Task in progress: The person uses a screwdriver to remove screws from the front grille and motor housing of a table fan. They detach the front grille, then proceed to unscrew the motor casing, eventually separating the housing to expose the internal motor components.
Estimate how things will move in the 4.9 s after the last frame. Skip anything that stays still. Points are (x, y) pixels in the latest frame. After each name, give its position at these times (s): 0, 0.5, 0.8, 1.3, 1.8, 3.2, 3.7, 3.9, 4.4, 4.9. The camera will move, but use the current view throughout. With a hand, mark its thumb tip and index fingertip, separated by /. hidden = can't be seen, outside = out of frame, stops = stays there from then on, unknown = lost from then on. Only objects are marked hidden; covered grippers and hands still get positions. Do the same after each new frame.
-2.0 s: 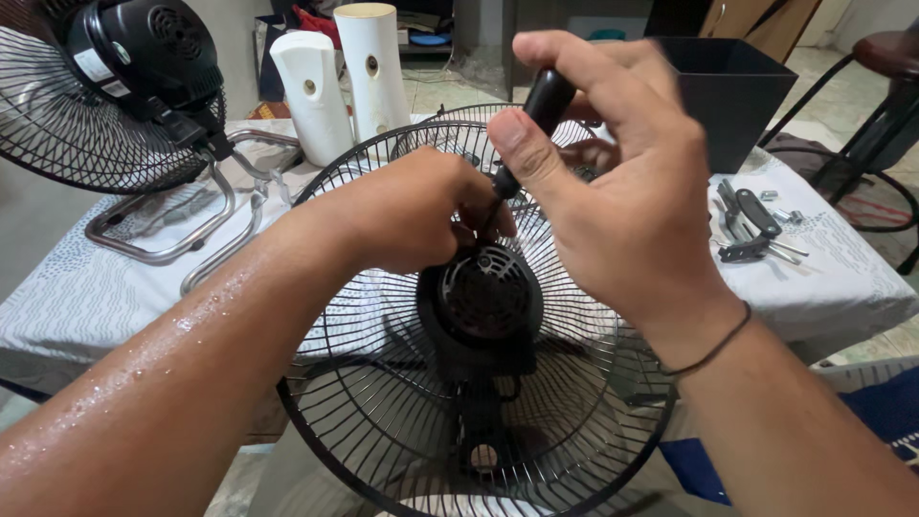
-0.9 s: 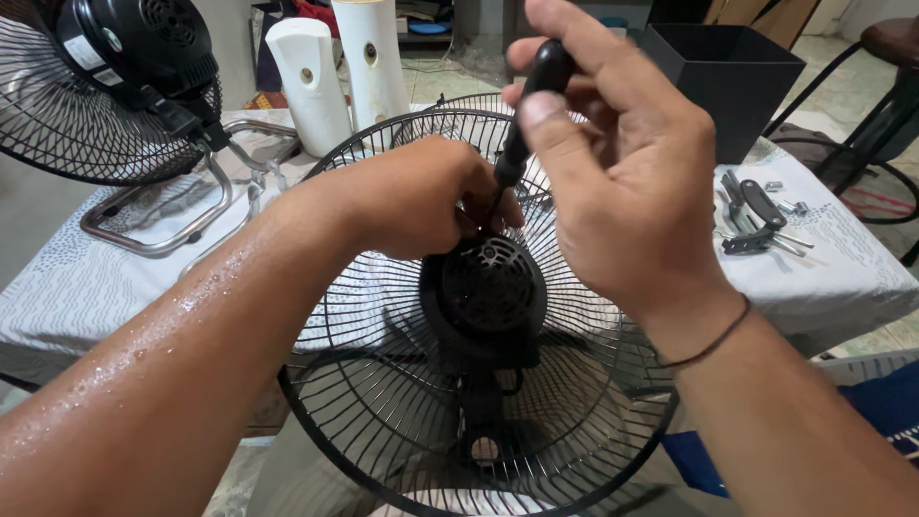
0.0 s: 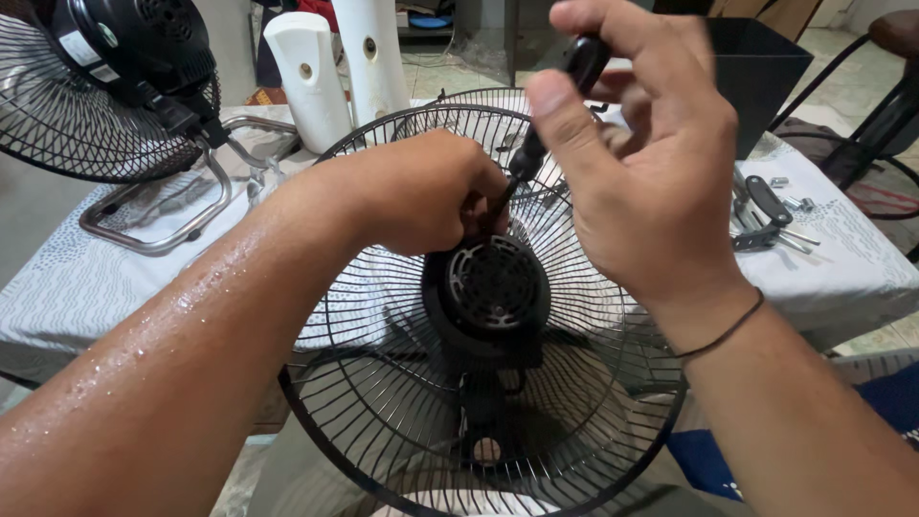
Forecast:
black-handled screwdriver: (541, 134) (554, 121) (626, 238) (588, 286) (593, 281) (657, 231) (696, 286) (704, 316) (724, 284) (706, 250)
black wire fan grille with open center ring: (484, 312) (484, 311) (486, 312) (481, 311) (481, 306) (461, 298) (465, 296) (460, 294) (469, 258) (469, 183)
black fan motor housing: (490, 296) (490, 296) (490, 297) (496, 294) (501, 291) (464, 278) stops
left hand: (451, 225)/(486, 227) (465, 232)/(483, 230) (475, 233)/(492, 230) (484, 233)/(498, 227) (502, 232)/(516, 214) (310, 239)/(320, 219) (302, 238)/(324, 232) (224, 244)/(344, 244) (247, 191)/(345, 196) (284, 114)/(333, 111)
right hand: (546, 88)/(563, 24) (597, 47)/(606, 20) (559, 152)/(556, 149) (532, 225)/(529, 218) (532, 226)/(527, 217) (655, 218)/(637, 229) (653, 202)/(625, 229) (629, 245)/(607, 246) (661, 222)/(621, 209) (651, 164)/(617, 175)

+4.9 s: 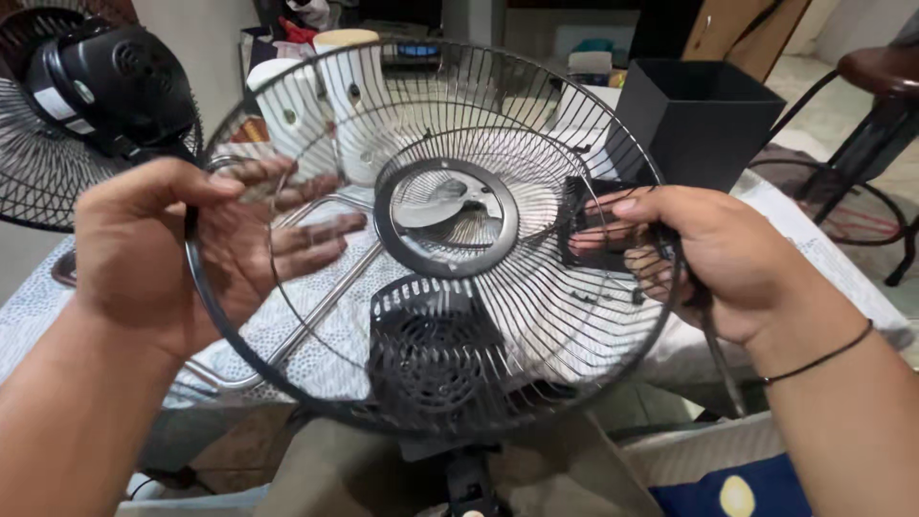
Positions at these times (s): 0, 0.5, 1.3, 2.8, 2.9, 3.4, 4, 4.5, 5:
black-handled screwdriver: (695, 299) (647, 207) (635, 212) (544, 340) (562, 338) (602, 335) (601, 342) (609, 353) (610, 258)
black wire fan grille with open center ring: (442, 230) (452, 123) (478, 167) (444, 202) stops
black fan motor housing: (435, 366) (435, 366) (435, 366) (393, 269) (404, 270) (423, 298) (413, 276) (421, 274) (443, 293)
left hand: (230, 176)/(289, 165) (301, 60)/(338, 75) (377, 140)/(369, 165) (307, 248)/(348, 242) (318, 258)/(347, 264) (392, 389)/(369, 239) (423, 353)/(369, 229) (429, 357)/(369, 225) (443, 379)/(385, 241)
right hand: (634, 206)/(600, 216) (611, 128)/(604, 141) (585, 170)/(592, 160) (478, 341)/(483, 322) (501, 325)/(496, 316) (521, 300)/(503, 299) (536, 258)/(524, 271) (543, 264)/(536, 274) (615, 194)/(609, 189)

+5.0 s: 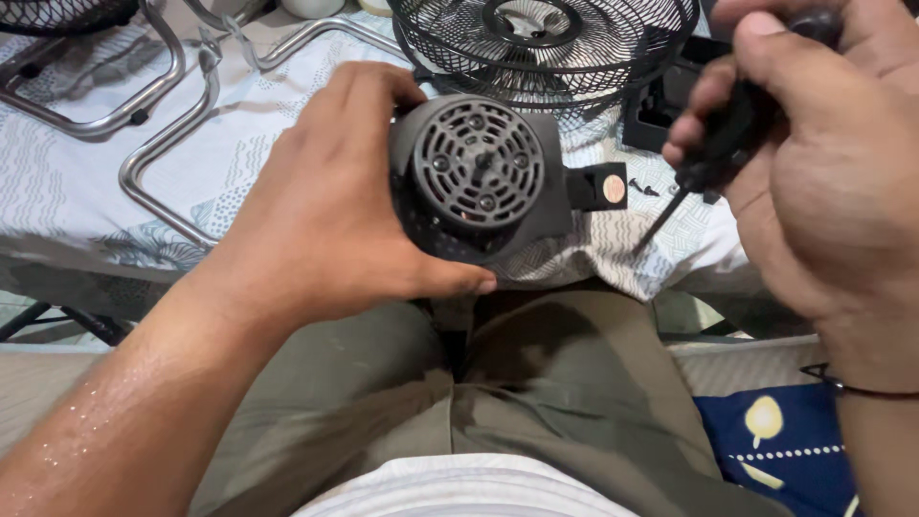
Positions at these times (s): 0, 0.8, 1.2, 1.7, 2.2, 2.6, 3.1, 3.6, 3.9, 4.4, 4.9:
black-handled screwdriver: (725, 144) (710, 181) (604, 192) (526, 190) (534, 136) (525, 124) (515, 105) (509, 109) (519, 101) (527, 112) (517, 118)
black fan motor housing: (481, 175) (457, 290) (461, 291) (442, 284) (439, 272) (441, 281) (435, 281) (428, 281) (436, 277) (432, 281) (436, 295)
left hand: (474, 279)/(415, 93) (457, 380)/(421, 228) (458, 387)/(421, 225) (429, 377)/(391, 217) (427, 354)/(382, 210) (454, 322)/(409, 226) (451, 316)/(417, 229) (449, 309)/(415, 237) (444, 305)/(427, 237) (452, 308)/(416, 220) (469, 315)/(458, 238)
right hand: (766, 45)/(757, 35) (831, 46)/(777, 146) (772, 32)/(680, 180) outside/(581, 100) outside/(539, 70) (521, 35)/(547, 1) (522, 35)/outside (540, 44)/(527, 23) (516, 13)/(522, 11) (516, 50)/outside (508, 65)/outside

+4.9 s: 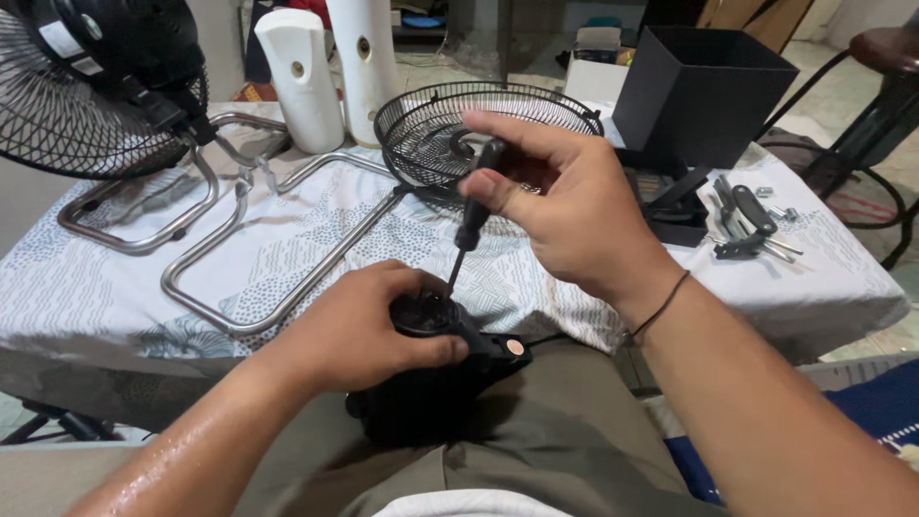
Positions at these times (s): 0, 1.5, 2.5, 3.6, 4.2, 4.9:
black fan motor housing: (428, 362) (425, 360) (426, 362) (425, 372) (424, 376) (420, 379)
left hand: (455, 361)/(443, 305) (459, 365)/(442, 305) (464, 341)/(449, 309) (463, 319)/(438, 308) stops
right hand: (466, 182)/(455, 122) (489, 175)/(474, 113) (478, 178)/(465, 122) (479, 172)/(464, 121) (482, 170)/(473, 120) (454, 170)/(448, 133)

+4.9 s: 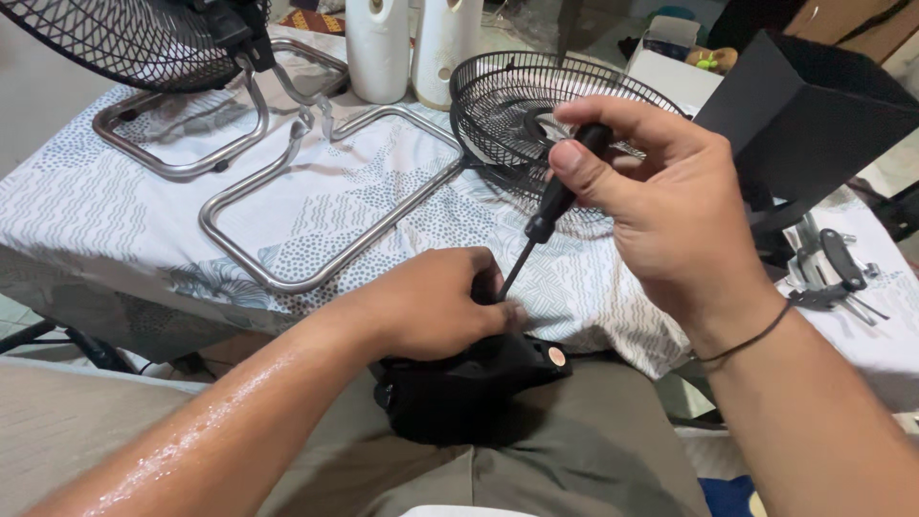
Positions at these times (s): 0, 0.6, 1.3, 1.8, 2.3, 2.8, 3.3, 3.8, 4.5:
black-handled screwdriver: (553, 205) (575, 200) (590, 201) (589, 212) (589, 216) (584, 202) (586, 205) (587, 209) (583, 202)
black fan motor housing: (462, 373) (480, 365) (480, 348) (475, 360) (477, 366) (479, 367) (484, 365) (478, 367) (494, 358)
left hand: (520, 320)/(484, 306) (536, 319)/(503, 305) (486, 372)/(506, 284) (511, 345)/(498, 314) (513, 317)/(508, 298) (515, 310)/(510, 295) (515, 322)/(514, 303) (513, 315)/(508, 295) (524, 321)/(518, 305)
right hand: (560, 155)/(556, 109) (601, 162)/(584, 93) (617, 160)/(608, 86) (615, 192)/(609, 105) (607, 174)/(610, 102) (631, 167)/(621, 90) (612, 160)/(613, 99) (614, 165)/(615, 93) (607, 165)/(607, 94)

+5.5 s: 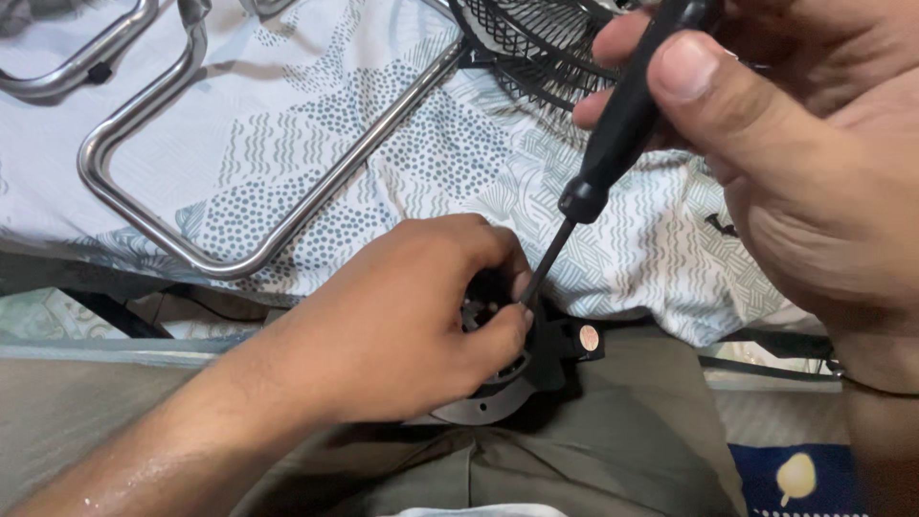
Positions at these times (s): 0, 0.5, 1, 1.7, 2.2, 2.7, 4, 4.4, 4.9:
black-handled screwdriver: (609, 151) (601, 187) (599, 201) (603, 196) (619, 200) (620, 221) (618, 255) (627, 239) (702, 164)
black fan motor housing: (491, 356) (492, 360) (492, 370) (492, 376) (480, 364) (472, 366) (478, 384) (482, 378) (481, 386)
left hand: (523, 318)/(513, 301) (524, 324)/(530, 299) (537, 323)/(524, 284) (541, 321)/(508, 290) (528, 318)/(516, 282) (518, 311)/(509, 280) (543, 330)/(518, 293) (533, 327)/(512, 294) (531, 320)/(514, 298)
right hand: (678, 88)/(652, 26) (656, 119)/(627, 60) (659, 140)/(633, 90) (645, 128)/(623, 106) (665, 142)/(661, 41) (691, 183)/(682, 34) (632, 215)/(639, 94) (658, 192)/(684, 32) (768, 103)/outside

